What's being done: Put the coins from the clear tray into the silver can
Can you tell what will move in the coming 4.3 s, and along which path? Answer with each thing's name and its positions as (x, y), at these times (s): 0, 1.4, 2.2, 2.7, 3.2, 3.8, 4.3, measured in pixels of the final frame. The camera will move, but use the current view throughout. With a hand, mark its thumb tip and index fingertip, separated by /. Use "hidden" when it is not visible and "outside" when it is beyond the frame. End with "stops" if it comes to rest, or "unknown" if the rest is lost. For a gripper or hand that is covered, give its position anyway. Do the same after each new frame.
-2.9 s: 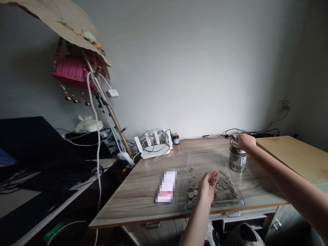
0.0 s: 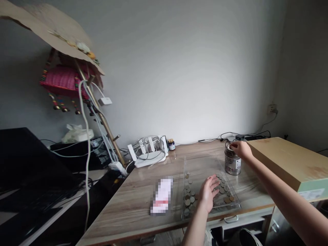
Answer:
handful of coins: hidden hidden hidden hidden (195, 188) (201, 188) (203, 187)
right hand: (231, 148)/(230, 148) (217, 207)/(212, 205) (211, 209)/(205, 209) (205, 209)/(200, 208) (207, 198)/(204, 197) (219, 204)/(215, 201) (211, 187)/(210, 187)

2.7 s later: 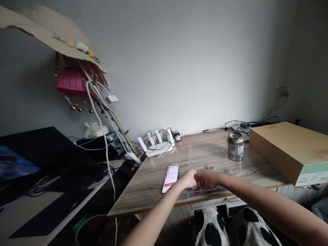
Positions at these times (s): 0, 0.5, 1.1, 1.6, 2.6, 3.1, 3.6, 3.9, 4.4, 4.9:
handful of coins: hidden (197, 172) (202, 172) (204, 171) (205, 169) (204, 168) (208, 171) stops
right hand: (206, 189)/(203, 188) (207, 179)/(206, 179) (219, 184)/(216, 182) (211, 171)/(211, 171) (223, 141)/(224, 141) (205, 167)/(205, 167) (235, 135)/(235, 134) (213, 153)/(214, 155) (226, 133)/(227, 135) (222, 140)/(222, 139)

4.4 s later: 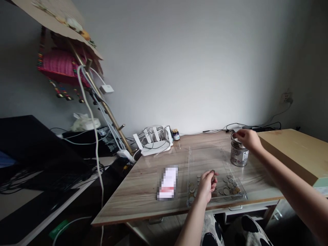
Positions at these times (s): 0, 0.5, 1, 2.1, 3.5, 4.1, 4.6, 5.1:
left hand: (214, 171)/(218, 175) (214, 171)/(218, 173) (211, 173)/(214, 171) (207, 171)/(210, 170) (215, 174)/(217, 173) (214, 174)/(216, 173) (215, 180)/(215, 171) (219, 176)/(216, 170)
right hand: (233, 137)/(234, 139) (228, 144)/(228, 143) (223, 151)/(221, 152) (211, 173)/(208, 175) (238, 135)/(239, 136) (215, 171)/(213, 170) (236, 138)/(235, 138) (223, 156)/(222, 157)

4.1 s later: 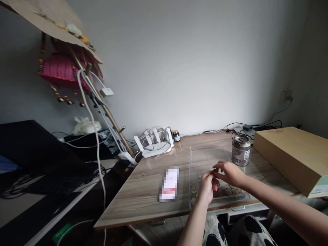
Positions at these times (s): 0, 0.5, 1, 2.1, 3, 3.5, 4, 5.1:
left hand: (216, 174)/(218, 173) (216, 180)/(216, 170) (220, 176)/(218, 170) (211, 172)/(213, 170) (213, 172)/(217, 171) (218, 191)/(215, 186) (216, 195)/(218, 195) (219, 187)/(221, 184)
right hand: (217, 171)/(215, 170) (237, 137)/(236, 137) (224, 156)/(223, 157) (230, 147)/(228, 147) (244, 138)/(242, 139) (233, 190)/(230, 185) (227, 197)/(228, 194) (224, 188)/(222, 187)

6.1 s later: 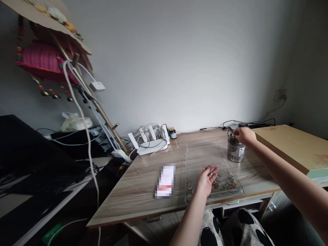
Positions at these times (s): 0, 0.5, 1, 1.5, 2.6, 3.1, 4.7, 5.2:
left hand: (210, 168)/(211, 167) (208, 168)/(209, 167) (211, 169)/(211, 167) (212, 169)/(211, 167) (205, 167)/(208, 165) (203, 166)/(209, 165) (210, 193)/(214, 193) (208, 195)/(210, 194)
right hand: (236, 136)/(235, 135) (221, 155)/(217, 153) (229, 138)/(227, 139) (222, 146)/(220, 146) (222, 149)/(220, 149) (215, 163)/(215, 165) (223, 193)/(220, 191) (220, 193)/(216, 193)

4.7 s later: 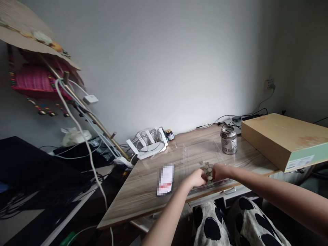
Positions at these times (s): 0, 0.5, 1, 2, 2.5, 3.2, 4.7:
left hand: (205, 184)/(209, 184) (203, 186)/(205, 185) (202, 164)/(202, 161) (207, 163)/(207, 162) (206, 165)/(208, 161) (207, 163)/(207, 163) (196, 161)/(203, 160)
right hand: (217, 183)/(214, 182) (214, 183)/(211, 184) (204, 163)/(203, 164) (210, 152)/(207, 150) (211, 155)/(212, 156) (212, 152)/(209, 152) (211, 143)/(210, 143)

